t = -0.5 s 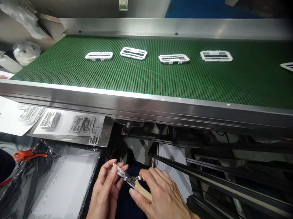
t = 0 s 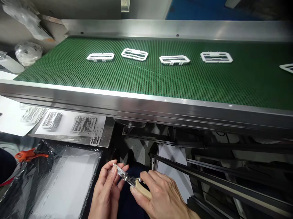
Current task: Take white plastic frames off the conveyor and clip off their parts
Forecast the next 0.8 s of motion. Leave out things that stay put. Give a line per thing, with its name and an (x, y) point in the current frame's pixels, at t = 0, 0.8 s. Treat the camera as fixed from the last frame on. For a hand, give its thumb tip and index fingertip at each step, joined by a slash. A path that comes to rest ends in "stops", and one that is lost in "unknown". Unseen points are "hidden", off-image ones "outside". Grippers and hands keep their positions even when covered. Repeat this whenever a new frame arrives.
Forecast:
cutting pliers with beige handles: (136, 184) (148, 160)
white plastic frame: (119, 170) (125, 179)
left hand: (115, 164)/(115, 160) (116, 164)/(117, 171)
right hand: (135, 187)/(141, 186) (139, 170)/(140, 170)

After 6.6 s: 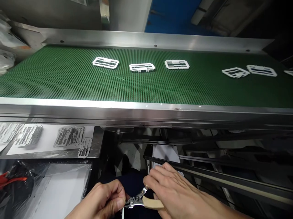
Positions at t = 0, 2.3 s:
cutting pliers with beige handles: (144, 200) (146, 174)
right hand: (163, 208)/(145, 189) (146, 178)/(150, 182)

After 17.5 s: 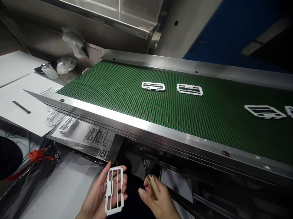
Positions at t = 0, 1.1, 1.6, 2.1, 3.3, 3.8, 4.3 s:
cutting pliers with beige handles: (151, 179) (138, 201) (133, 199) (130, 194) (133, 218) stops
white plastic frame: (114, 190) outside outside outside outside outside outside
right hand: (140, 189)/(143, 188) (137, 214)/(134, 204) (138, 214)/(132, 206) (131, 207)/(126, 203) outside/(136, 201) outside/(136, 201) outside/(138, 196)

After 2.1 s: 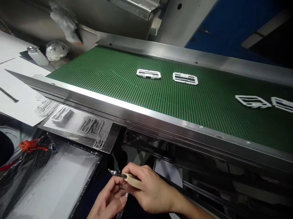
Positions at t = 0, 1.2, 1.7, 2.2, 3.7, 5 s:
cutting pliers with beige handles: (127, 178) (129, 199) (129, 200) (130, 200) (137, 178) (135, 175)
white plastic frame: (122, 207) (106, 218) outside outside (113, 197) (116, 197)
left hand: (126, 194)/(127, 184) (114, 193)/(109, 204) (115, 194)/(110, 204) (116, 193)/(111, 203) (110, 175)/(124, 173) (115, 173)/(127, 170)
right hand: (128, 189)/(123, 185) (140, 210)/(133, 185) (140, 211)/(133, 184) (140, 210)/(134, 180) (145, 183)/(138, 169) (142, 175)/(139, 169)

